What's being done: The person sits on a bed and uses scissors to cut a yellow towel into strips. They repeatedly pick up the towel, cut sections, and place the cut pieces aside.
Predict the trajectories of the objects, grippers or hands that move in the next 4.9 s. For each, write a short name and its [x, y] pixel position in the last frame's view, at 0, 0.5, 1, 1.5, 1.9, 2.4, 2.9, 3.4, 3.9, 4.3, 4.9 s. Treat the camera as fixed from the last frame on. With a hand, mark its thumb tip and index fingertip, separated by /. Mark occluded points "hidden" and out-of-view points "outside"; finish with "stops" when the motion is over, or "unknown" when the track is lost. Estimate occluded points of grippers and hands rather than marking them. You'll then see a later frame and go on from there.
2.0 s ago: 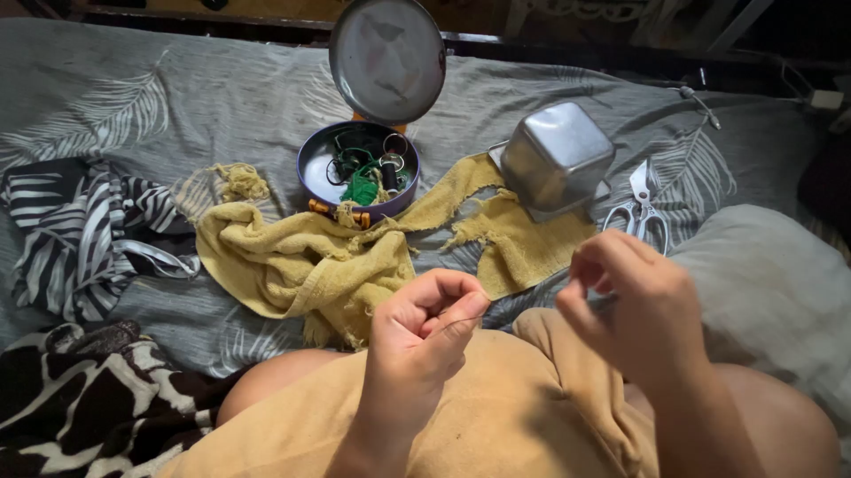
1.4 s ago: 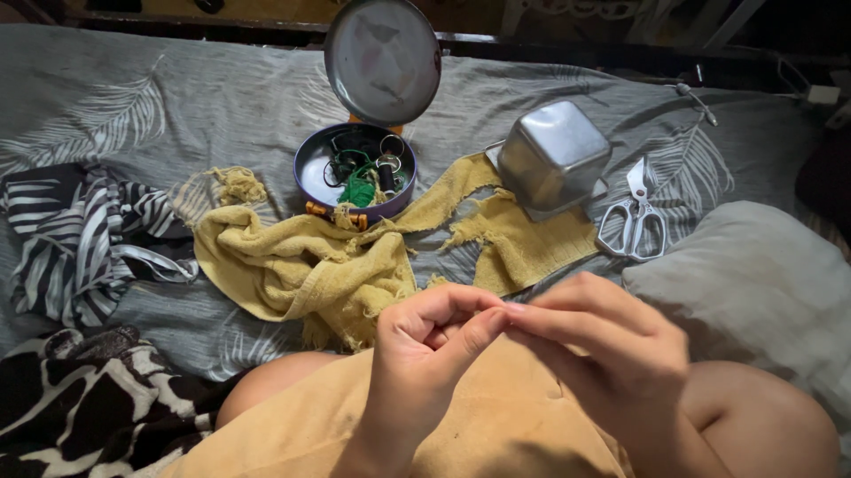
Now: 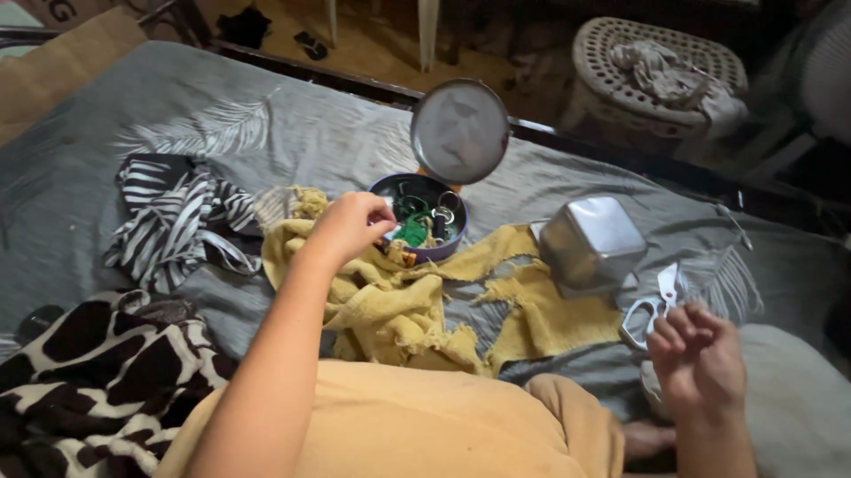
sewing needle with dark thread: hidden hidden hidden hidden hidden hidden hidden hidden hidden [602, 293] [561, 295]
left hand: [391, 226]/[390, 220] [359, 211]/[363, 204] [319, 199]/[328, 190] [258, 171]/[273, 172] [106, 191]/[118, 189] [372, 206]/[379, 197] [400, 225]/[392, 221] [400, 253]/[420, 223] [497, 209]/[494, 187] [591, 299]/[606, 285] [553, 292]/[558, 287]
right hand: [698, 311]/[699, 322] [464, 245]/[460, 242] [394, 230]/[394, 222] [394, 221]/[395, 210] [397, 221]/[396, 218] [413, 236]/[413, 234] [427, 207]/[434, 206] [529, 196]/[523, 200] [618, 287]/[614, 281] [611, 303]/[611, 299] [569, 320]/[568, 305]

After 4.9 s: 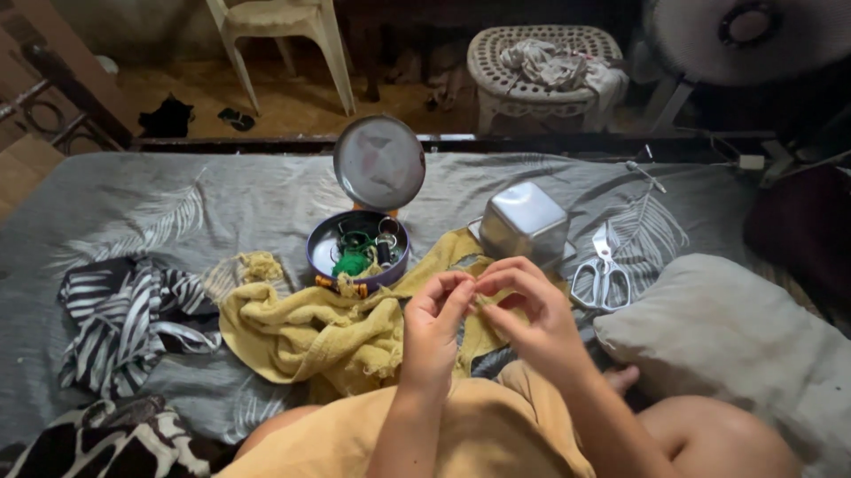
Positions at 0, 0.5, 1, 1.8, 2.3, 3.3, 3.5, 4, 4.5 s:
torn yellow towel: [343, 339] [343, 339] [353, 336] [351, 329] [372, 311] [437, 333] [432, 329] [431, 328] [411, 329]
sewing needle with dark thread: [475, 285] hidden hidden hidden hidden [636, 330] [622, 332] [635, 302] hidden
left hand: [468, 285]/[473, 280] [485, 280]/[487, 275] [458, 385]/[446, 353] [445, 317]/[441, 298] [471, 285]/[479, 301] [551, 350]/[551, 356] [529, 334]/[534, 342] [430, 297]/[438, 302] [384, 270]/[396, 271]
right hand: [485, 306]/[482, 293] [528, 283]/[519, 283] [566, 273]/[565, 280] [486, 316]/[481, 319] [534, 289]/[527, 288] [645, 344]/[626, 341] [630, 346]/[609, 341] [661, 296]/[649, 297] unknown

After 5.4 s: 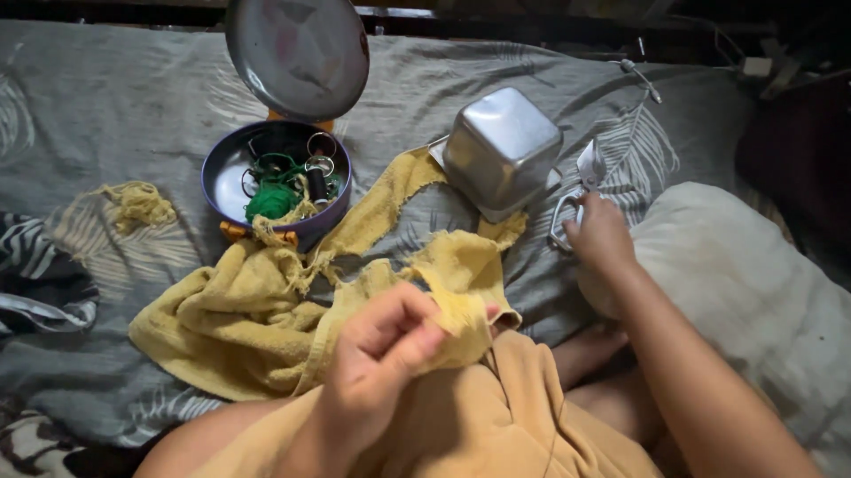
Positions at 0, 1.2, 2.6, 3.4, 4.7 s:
torn yellow towel: [346, 305] [261, 345] [254, 353] [256, 354] [262, 345]
silver scissors: [585, 193] [720, 214] [573, 361] [547, 369] [567, 209]
left hand: [429, 331]/[439, 330] [394, 324]/[401, 332] [400, 340]/[406, 347] [390, 341]/[410, 337] [369, 322]/[374, 326]
right hand: [564, 222]/[581, 201] [763, 218]/[685, 215] [694, 408]/[577, 371] [603, 477]/[551, 371] [556, 204]/[572, 201]

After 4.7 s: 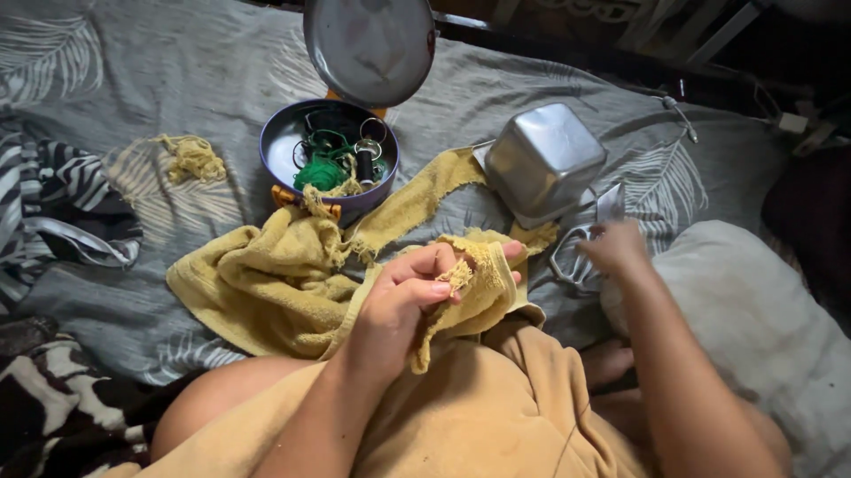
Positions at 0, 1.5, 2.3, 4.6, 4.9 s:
torn yellow towel: [339, 292] [428, 323] [431, 305] hidden [485, 109]
silver scissors: [592, 239] [657, 321] stops
square steel container: [545, 162] [545, 162] [527, 169] [681, 218] [681, 218]
left hand: [443, 290]/[443, 296] [511, 163]/[510, 107] [503, 201]/[479, 194] unknown
right hand: [585, 232]/[599, 232] [572, 169]/[552, 191] [544, 158]/[588, 132] [685, 122]/[595, 80] outside

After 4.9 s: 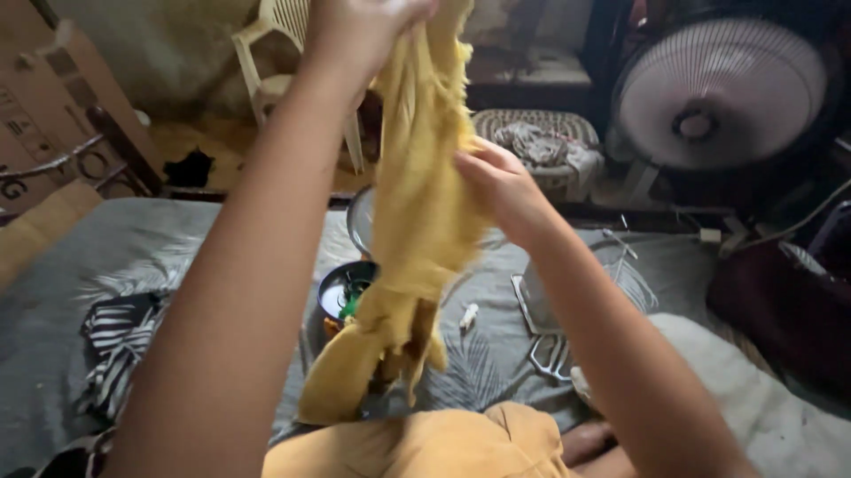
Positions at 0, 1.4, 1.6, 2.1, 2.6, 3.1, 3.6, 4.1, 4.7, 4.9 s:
torn yellow towel: [419, 212] [430, 331] [444, 328] [439, 309] [453, 286] [470, 311] [456, 298] [443, 297] [454, 311] [449, 312]
silver scissors: [552, 355] [552, 355] [552, 355] [552, 355] [552, 355] [552, 355] [552, 355] [556, 298] [597, 291] [597, 290]
left hand: outside [462, 267]/[477, 218] [473, 267]/[490, 216] [432, 240]/[472, 208] [480, 212]/[499, 190] [465, 311]/[475, 271] [427, 328]/[434, 284] [407, 319]/[400, 276] [411, 326]/[408, 283] [410, 325]/[404, 282]
right hand: [468, 159]/[451, 148] [469, 261]/[463, 265] [480, 258]/[469, 255] [453, 289]/[442, 276] [477, 224]/[494, 208] [502, 312]/[502, 304] [573, 339]/[596, 328] [564, 324]/[573, 334] [599, 325]/[613, 330] [618, 342]/[625, 347]

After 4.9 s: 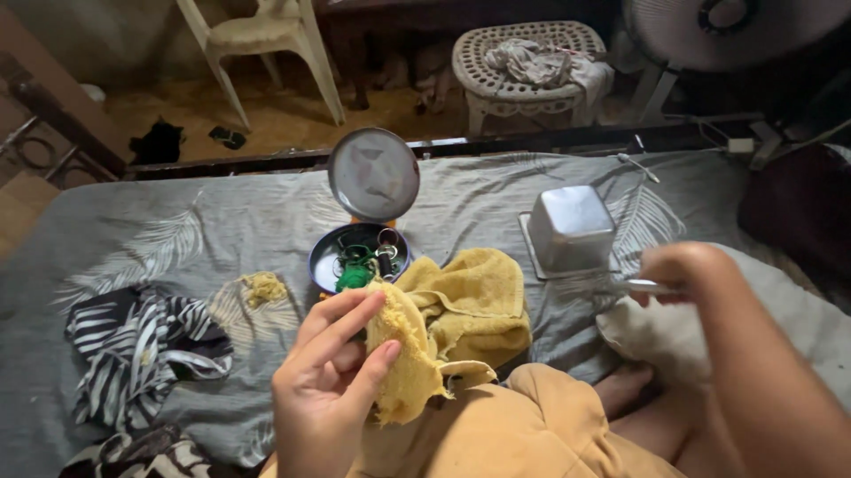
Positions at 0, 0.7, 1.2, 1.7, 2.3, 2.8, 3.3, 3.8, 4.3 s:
torn yellow towel: [436, 325] [414, 329] [420, 324] [429, 319] [429, 314] [429, 316] [415, 321] [401, 326] [395, 325]
silver scissors: [622, 285] [455, 412] [444, 400] [456, 396] [450, 389] [453, 387] [467, 327] [438, 262] [434, 295]
left hand: [390, 349]/[376, 296] [372, 350]/[350, 299] [381, 352]/[360, 299] [389, 349]/[368, 297] [393, 341]/[368, 289] [389, 343]/[367, 290] [366, 350]/[346, 295] [341, 363]/[336, 323] [343, 347]/[329, 305]
right hand: [637, 300]/[645, 303] [527, 445]/[505, 367] [503, 443]/[485, 370] [493, 444]/[476, 380] [487, 437]/[476, 379] [495, 439]/[479, 381] [524, 355]/[519, 303] [491, 281]/[519, 274] [502, 292]/[480, 318]

